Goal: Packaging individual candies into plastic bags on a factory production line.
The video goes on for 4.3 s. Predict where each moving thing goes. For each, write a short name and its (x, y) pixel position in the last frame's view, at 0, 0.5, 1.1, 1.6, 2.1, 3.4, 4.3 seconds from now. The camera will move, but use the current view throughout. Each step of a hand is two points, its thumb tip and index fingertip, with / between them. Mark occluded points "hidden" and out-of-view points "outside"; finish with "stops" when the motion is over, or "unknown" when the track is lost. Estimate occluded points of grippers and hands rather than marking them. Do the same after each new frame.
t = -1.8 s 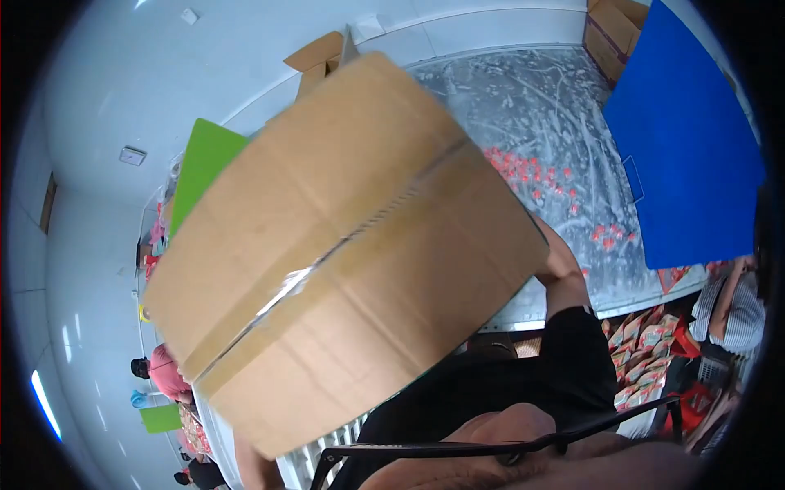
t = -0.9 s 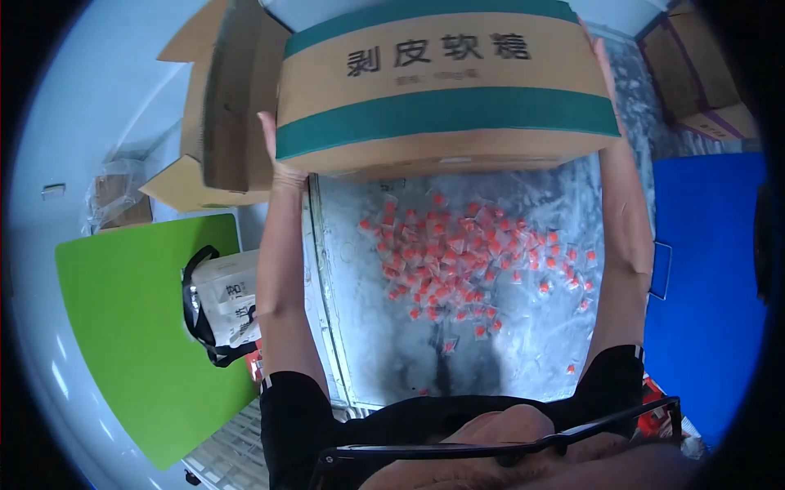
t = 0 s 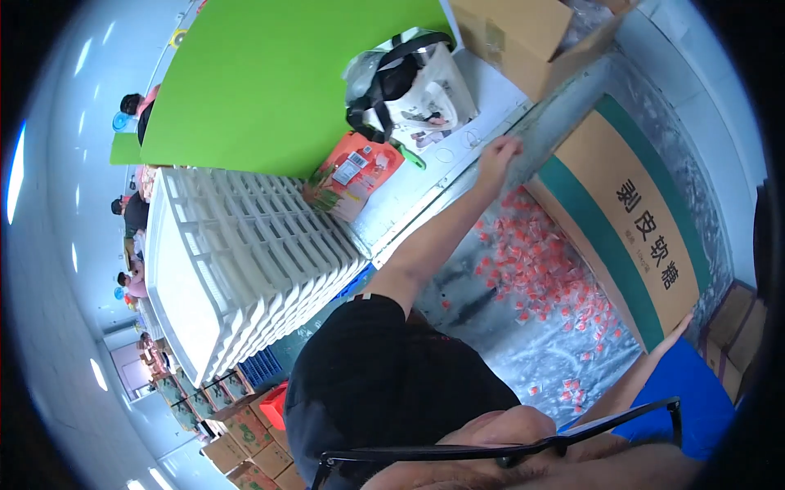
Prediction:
green-striped cardboard candy box: (623, 220) (622, 204) (622, 204) (622, 199) (621, 199) (638, 230) (628, 224)
green-handled knife: (412, 157) (403, 154) (539, 323) (627, 361) (635, 361) (626, 341) hidden
left hand: (517, 142)/(521, 144) (423, 160)/(412, 165) (488, 315)/(491, 309) (639, 339)/(653, 345) (627, 329)/(638, 335) (627, 324)/(634, 332) (533, 203)/(530, 180)
right hand: (683, 328)/(682, 311) (562, 347)/(561, 345) (533, 312)/(523, 310) (616, 347)/(618, 343) (623, 339)/(626, 334) (614, 334)/(616, 330) (566, 226)/(565, 208)

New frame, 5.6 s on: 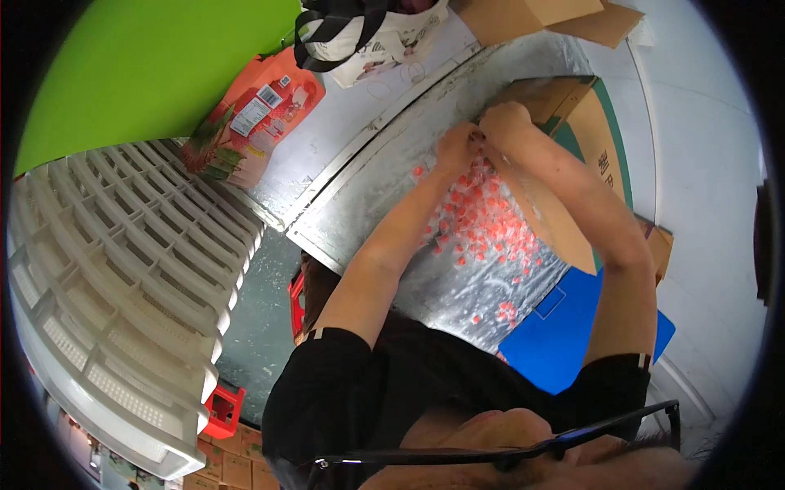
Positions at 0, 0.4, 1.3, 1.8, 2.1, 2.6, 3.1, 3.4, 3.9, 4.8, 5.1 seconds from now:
green-striped cardboard candy box: (570, 165) (570, 165) (570, 165) (559, 168) (574, 193) (604, 223) (557, 188) (557, 188) (561, 185) (581, 176) (556, 141)
green-handled knife: hidden hidden (530, 224) (516, 279) (483, 298) (502, 304) stops
clear plastic liner bag of candies: hidden hidden hidden (506, 209) (509, 201) (513, 189) (476, 220) (468, 218) (484, 236) (506, 210) (475, 181)
left hand: (477, 138)/(477, 130) (483, 148)/(485, 139) (469, 153)/(463, 138) (468, 159)/(469, 139) (503, 180)/(502, 173) (579, 205)/(581, 197) (498, 197)/(520, 181) (478, 181)/(488, 160) (461, 192)/(462, 158) (450, 43)/(432, 31) (451, 43)/(438, 31)
right hand: (491, 132)/(492, 126) (517, 176)/(519, 161) (522, 236)/(522, 222) (508, 284)/(512, 279) (493, 269)/(506, 266) (512, 198)/(527, 194) (466, 221)/(486, 216) (509, 234)/(516, 225) (537, 268)/(550, 259) (566, 245)/(582, 241) (510, 285)/(521, 284)

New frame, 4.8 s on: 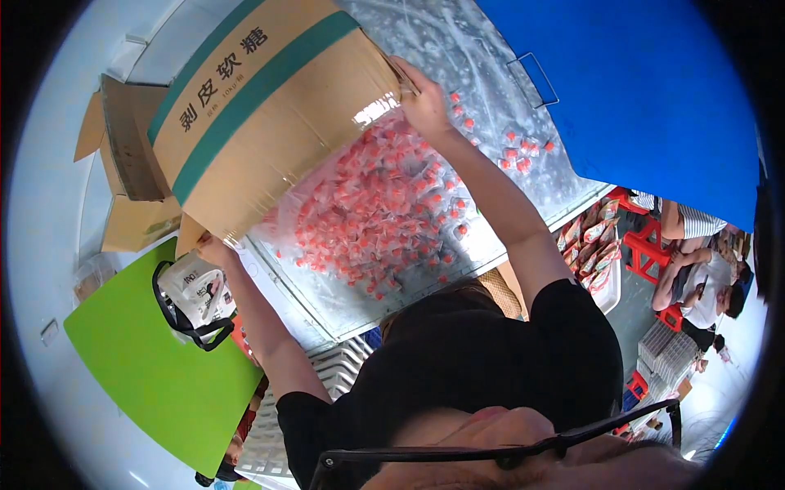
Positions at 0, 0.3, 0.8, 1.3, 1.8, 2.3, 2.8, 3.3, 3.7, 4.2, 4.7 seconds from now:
green-striped cardboard candy box: (272, 110) (269, 107) (254, 108) stops
clear plastic liner bag of candies: (350, 171) (343, 167) (317, 170) stops
small stack of white plastic trays: (276, 453) (276, 453) (276, 453) (276, 453) (276, 453) (329, 457) (345, 471) outside outside (132, 366) (216, 16)
left hand: (211, 222)/(208, 232) (211, 221)/(208, 225) (283, 262)/(276, 263) (331, 303)/(323, 302) (344, 443)/(333, 449) (416, 486)/(411, 477) (416, 487)/(412, 481) outside outside (190, 473)/(180, 460) (102, 205)/(111, 178)
right hand: (402, 86)/(396, 58) (495, 130)/(501, 110) (467, 162)/(473, 141) (510, 169)/(518, 148) (380, 202)/(369, 183) (279, 428)/(279, 418) (299, 426)/(310, 427) (239, 432)/(244, 430) (152, 429)/(144, 416) unknown

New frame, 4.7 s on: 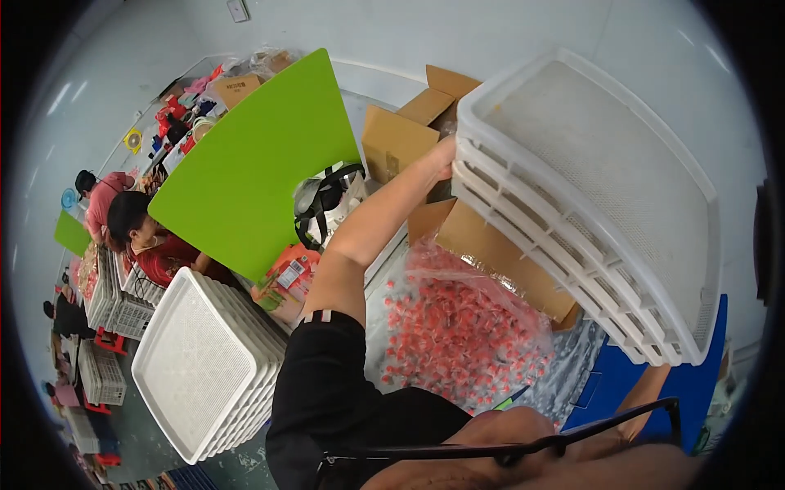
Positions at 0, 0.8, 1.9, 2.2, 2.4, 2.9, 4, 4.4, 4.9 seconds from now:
small stack of white plastic trays: (589, 202) (473, 115) (403, 343) stops
stack of orange-red candy pouches: (288, 279) (288, 279) (288, 279) (288, 279) (288, 279) (288, 279) (366, 345) (370, 354) (356, 374)
left hand: (478, 131)/(489, 137) (363, 83)/(375, 86) (387, 414)/(391, 418) (387, 441)/(387, 443) (393, 429)/(394, 431) (383, 416)/(386, 417) (366, 372)/(368, 365) (349, 363)/(348, 354) (351, 376)/(350, 370)
right hand: (660, 127)/(647, 104) (607, 119)/(599, 109) (462, 390)/(471, 376) (434, 406)/(448, 387) (449, 392)/(463, 376) (389, 383)/(388, 364) (381, 332)/(386, 316) (384, 351)/(395, 326) (366, 372)/(368, 369)

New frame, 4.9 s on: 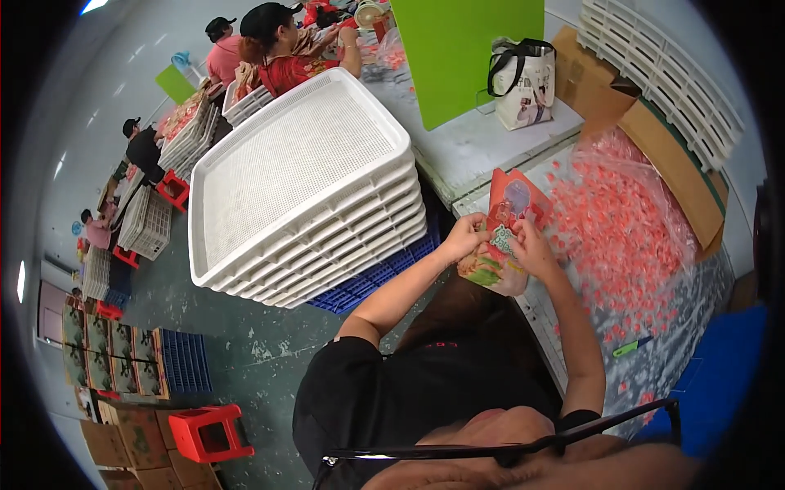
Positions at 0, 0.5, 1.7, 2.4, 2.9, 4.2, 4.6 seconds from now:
stack of orange-red candy pouches: (505, 233) (486, 247) (484, 171) (489, 160) stops
left hand: (496, 235)/(497, 227) (467, 234)/(476, 227) (482, 171)/(447, 160) (517, 188)/(515, 183) (531, 289)/(528, 287) (539, 283)/(535, 283) (540, 277)/(540, 279)
right hand: (515, 237)/(518, 234) (556, 148)/(555, 153) (540, 250)/(550, 225) (552, 293)/(565, 273) (606, 326)/(616, 324) (546, 292)/(549, 279) (542, 293)/(548, 275)

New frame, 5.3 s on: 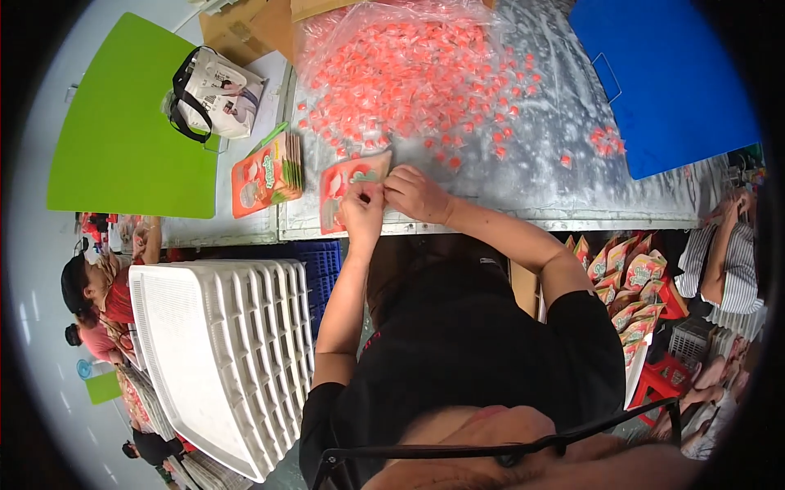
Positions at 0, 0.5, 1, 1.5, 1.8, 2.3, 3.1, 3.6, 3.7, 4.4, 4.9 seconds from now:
single orange-red candy pouch: (352, 189) (355, 198) (355, 186) (381, 217) (387, 226) (359, 224) (352, 218) (361, 210) (363, 208) (384, 196) (359, 188)
handful of red wrapped candies: hidden hidden hidden hidden hidden hidden (443, 173) (446, 178) (446, 180) (408, 166) hidden
left hand: (380, 188)/(377, 193) (382, 207)/(379, 206) (369, 203)/(363, 202) (388, 252)/(377, 180) (394, 262)/(398, 193) (371, 249)/(358, 199) (363, 239)/(343, 192) (371, 232)/(353, 184) (373, 227)/(356, 181) (410, 212)/(385, 163) (388, 201)/(346, 175)
right hand: (392, 202)/(392, 195) (394, 211)/(395, 208) (388, 217)/(383, 210) (384, 248)/(373, 235) (399, 259)/(386, 242) (432, 170)/(430, 158) (457, 154)/(443, 143) (435, 202)/(422, 171) (436, 199)/(427, 175) (398, 153)/(400, 149) (460, 139)/(464, 121)

